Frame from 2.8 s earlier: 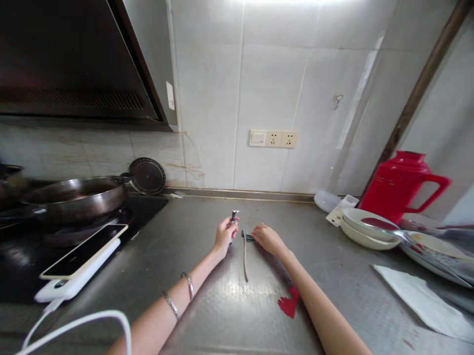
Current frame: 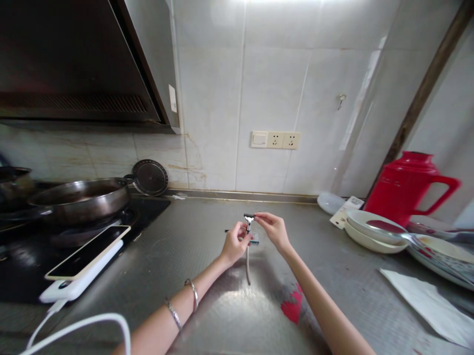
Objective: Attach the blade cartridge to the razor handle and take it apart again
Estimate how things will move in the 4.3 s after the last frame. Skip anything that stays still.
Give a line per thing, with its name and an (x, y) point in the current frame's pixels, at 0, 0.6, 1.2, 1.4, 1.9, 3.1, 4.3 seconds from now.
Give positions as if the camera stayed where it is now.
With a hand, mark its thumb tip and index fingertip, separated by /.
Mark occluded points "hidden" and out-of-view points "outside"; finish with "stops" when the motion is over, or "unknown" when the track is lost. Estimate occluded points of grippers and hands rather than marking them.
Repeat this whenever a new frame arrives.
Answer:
black and silver razor handle: (244, 232) (245, 232) (244, 233) (244, 233) (245, 234) (239, 227) (240, 241)
razor blade cartridge: (249, 215) (248, 216) (248, 216) (248, 216) (248, 217) (238, 206) (240, 229)
left hand: (253, 234)/(249, 230) (254, 234)/(248, 231) (254, 234)/(247, 231) (253, 234)/(247, 232) (254, 234)/(247, 232) (239, 217)/(242, 216) (216, 211)/(221, 215)
right hand: (256, 218)/(253, 217) (254, 218)/(252, 217) (254, 219)/(253, 217) (253, 219)/(253, 218) (254, 219)/(253, 219) (241, 230)/(238, 236) (245, 245)/(243, 248)

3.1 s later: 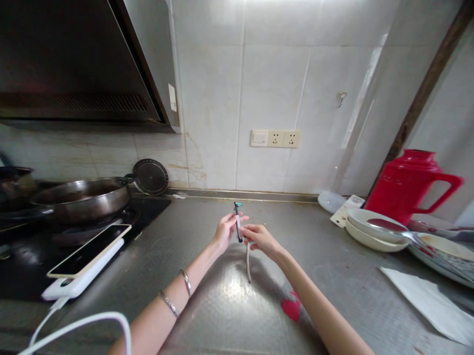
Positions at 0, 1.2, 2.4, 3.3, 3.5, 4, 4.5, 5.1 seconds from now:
black and silver razor handle: (238, 226) (240, 240) (240, 246) stops
razor blade cartridge: (238, 205) (240, 228) stops
razor blade cartridge: (228, 230) (228, 230) (230, 230) (241, 227) (243, 229) (249, 228) (254, 236) (253, 237)
left hand: (239, 216)/(242, 214) (216, 210)/(221, 214) (227, 230)/(228, 230) (235, 223)/(237, 227) (237, 225)/(240, 230) (237, 222)/(238, 226) (238, 236)/(235, 243) (244, 244)/(239, 249)
right hand: (241, 229)/(238, 234) (245, 243)/(243, 247) (265, 224)/(263, 227) (254, 225)/(250, 221) (250, 229)/(247, 226) (254, 230)/(253, 230) (259, 236)/(258, 237) (259, 235)/(257, 238)

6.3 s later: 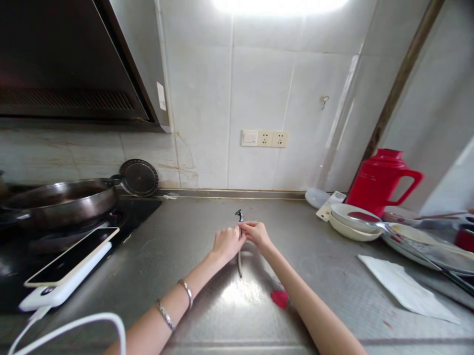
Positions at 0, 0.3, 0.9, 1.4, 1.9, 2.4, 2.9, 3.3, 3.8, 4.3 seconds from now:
black and silver razor handle: (241, 226) (277, 227) (309, 243) (310, 244) stops
razor blade cartridge: (238, 212) (273, 209) (298, 228) stops
razor blade cartridge: (246, 234) (246, 234) (246, 234) (246, 234) (246, 234) (246, 234) (246, 233) (245, 233) (273, 239) (286, 233)
beige toothbrush: (239, 259) (239, 259) (241, 252) (245, 244) (261, 245) (326, 239) (322, 246) stops
clear plastic cartridge case: (246, 234) (246, 234) (246, 234) (246, 234) (246, 234) (246, 234) (246, 232) (245, 232) (273, 238) (286, 232)
left hand: (243, 233)/(238, 234) (246, 238)/(237, 244) (241, 247)/(237, 250) (245, 241)/(241, 246) (262, 242)/(256, 243) (241, 236)/(234, 223) (241, 238)/(245, 225) (243, 238)/(244, 225) (270, 249)/(272, 231) (267, 243)/(265, 217)
right hand: (238, 223)/(239, 227) (275, 221)/(274, 224) (308, 238)/(306, 238) (282, 230)/(282, 235) (254, 232)/(256, 230) (316, 229)/(315, 231) (316, 239)/(316, 241) (313, 235)/(315, 238) (290, 245)/(281, 225) (294, 244)/(286, 228)

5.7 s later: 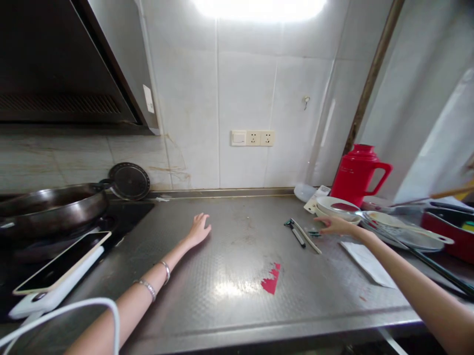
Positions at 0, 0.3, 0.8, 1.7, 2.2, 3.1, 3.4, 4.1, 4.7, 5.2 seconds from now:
black and silver razor handle: (298, 236) (298, 236) (298, 236) (298, 236) (298, 236) (298, 236) (297, 235) (276, 227) (246, 227) (235, 231)
razor blade cartridge: (287, 223) (287, 223) (287, 223) (287, 223) (287, 223) (287, 223) (288, 222) (266, 213) (238, 216) (230, 217)
left hand: (209, 225)/(209, 218) (195, 231)/(195, 226) (193, 233)/(193, 227) (192, 234)/(195, 232) (191, 235)/(194, 230) (191, 233)/(194, 229) (194, 229)/(197, 226) (245, 224)/(245, 231) (247, 223)/(246, 233) (235, 225)/(232, 231)

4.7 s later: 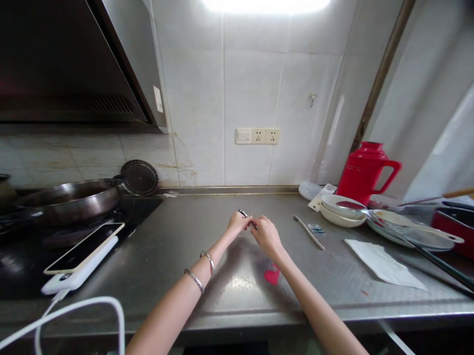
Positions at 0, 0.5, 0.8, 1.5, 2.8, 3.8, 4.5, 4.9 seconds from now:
black and silver razor handle: (250, 222) (239, 226) (228, 232) (228, 231) (233, 229) stops
razor blade cartridge: (241, 212) (234, 213) (229, 217) (226, 217) (231, 217) stops
beige toothbrush: (309, 233) (309, 233) (309, 233) (309, 233) (249, 231) (243, 233) stops
left hand: (250, 218)/(250, 228) (239, 220)/(236, 226) (229, 226)/(226, 228) (231, 227)/(224, 232) (235, 229)/(232, 231) (217, 214)/(218, 224) stops
right hand: (255, 227)/(251, 226) (250, 223)/(250, 227) (272, 222)/(271, 228) (312, 227)/(316, 230) (248, 231)/(252, 236) (304, 223)/(309, 216) (316, 233)/(317, 222) (314, 231)/(317, 221)

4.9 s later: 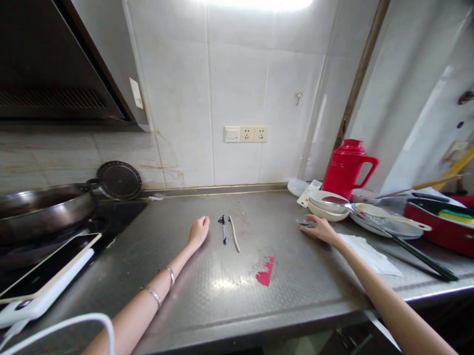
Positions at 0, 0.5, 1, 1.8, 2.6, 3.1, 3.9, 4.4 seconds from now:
black and silver razor handle: (224, 232) (224, 232) (224, 232) (224, 232) (224, 232) (224, 232) (224, 232) (210, 226)
razor blade cartridge: (305, 223) (252, 222) (241, 225) stops
clear plastic cartridge case: (304, 222) (252, 221) (241, 224) stops
left hand: (208, 218)/(208, 227) (206, 219)/(208, 228) (206, 219)/(209, 228) (201, 220)/(201, 222) (197, 226)/(196, 220) (197, 225)/(195, 221) (225, 226)/(223, 229) (214, 217)/(214, 222)
right hand: (303, 227)/(305, 218) (251, 227)/(252, 212) (237, 231)/(240, 216) (261, 217)/(260, 213) (264, 221)/(263, 218) stops

